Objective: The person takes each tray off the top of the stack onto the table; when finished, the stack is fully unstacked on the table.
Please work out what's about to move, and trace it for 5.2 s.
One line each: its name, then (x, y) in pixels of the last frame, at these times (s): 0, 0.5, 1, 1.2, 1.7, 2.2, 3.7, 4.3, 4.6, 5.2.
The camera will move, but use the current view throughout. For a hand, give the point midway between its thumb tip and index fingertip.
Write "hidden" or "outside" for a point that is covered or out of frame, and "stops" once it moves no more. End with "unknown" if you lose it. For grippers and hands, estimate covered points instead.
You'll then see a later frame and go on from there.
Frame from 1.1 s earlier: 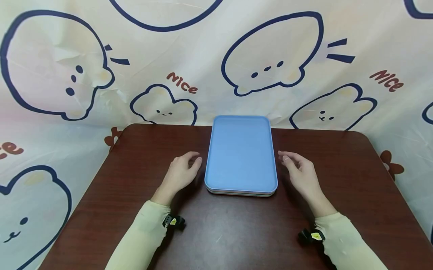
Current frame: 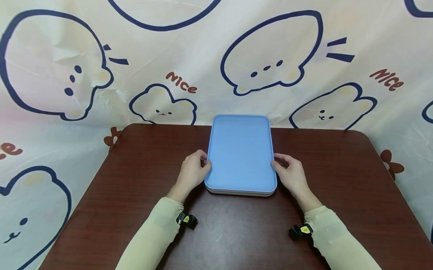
blue tray: (242, 151) (234, 152) (214, 151) (206, 152) (181, 151) (161, 153) (151, 153) stops
left hand: (203, 161) (195, 159) (175, 157) (166, 157) (142, 160) (122, 163) (129, 155) (184, 155) (203, 157) (205, 159)

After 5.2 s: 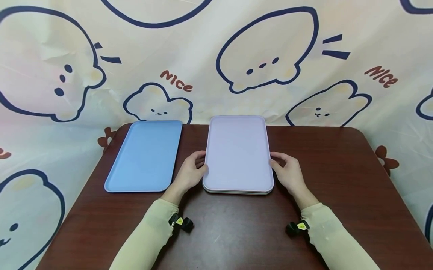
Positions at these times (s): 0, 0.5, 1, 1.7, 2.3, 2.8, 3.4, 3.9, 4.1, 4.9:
lavender tray: (238, 152) (229, 152) (215, 152) (205, 152) (204, 152) (216, 150) (231, 151) (254, 153) (264, 153) (268, 156)
left hand: (202, 158) (192, 159) (177, 159) (167, 159) stops
right hand: (266, 157) (256, 157) (241, 156) (230, 156) (230, 156) (241, 154) (258, 155) (282, 157) (292, 158) (293, 160)

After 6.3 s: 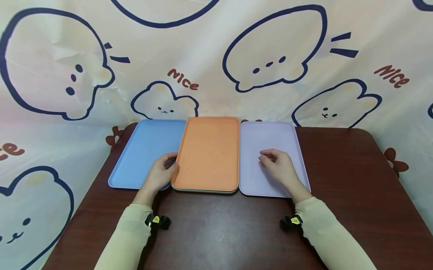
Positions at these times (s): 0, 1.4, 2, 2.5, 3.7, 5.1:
orange tray: (209, 152) (209, 153) (214, 152) (226, 152) (269, 156) (341, 159)
right hand: (257, 155) (234, 158) (239, 156) (252, 156) (297, 158) (370, 161)

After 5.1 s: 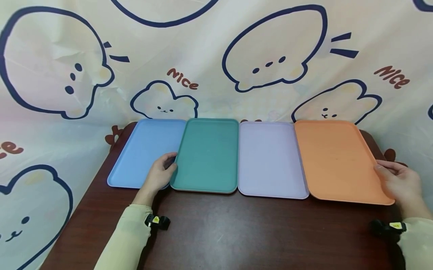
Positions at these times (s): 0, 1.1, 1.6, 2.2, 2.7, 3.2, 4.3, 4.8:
right hand: (369, 162) (374, 166) (356, 156) (307, 149) (280, 150) (262, 152) (237, 157) (233, 161)

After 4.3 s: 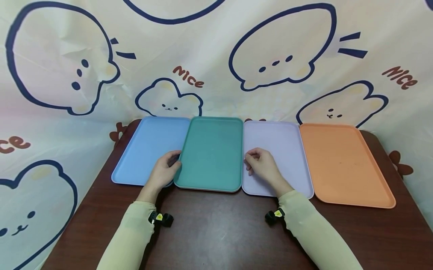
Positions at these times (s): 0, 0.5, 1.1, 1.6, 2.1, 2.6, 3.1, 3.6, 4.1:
green tray: (212, 152) (212, 152) (215, 152) (226, 152) (240, 157) (243, 172) (247, 204) (244, 230) (240, 236)
right hand: (241, 156) (237, 160) (241, 159) (252, 155) (266, 154) (269, 155) (266, 172) (255, 194) (248, 198)

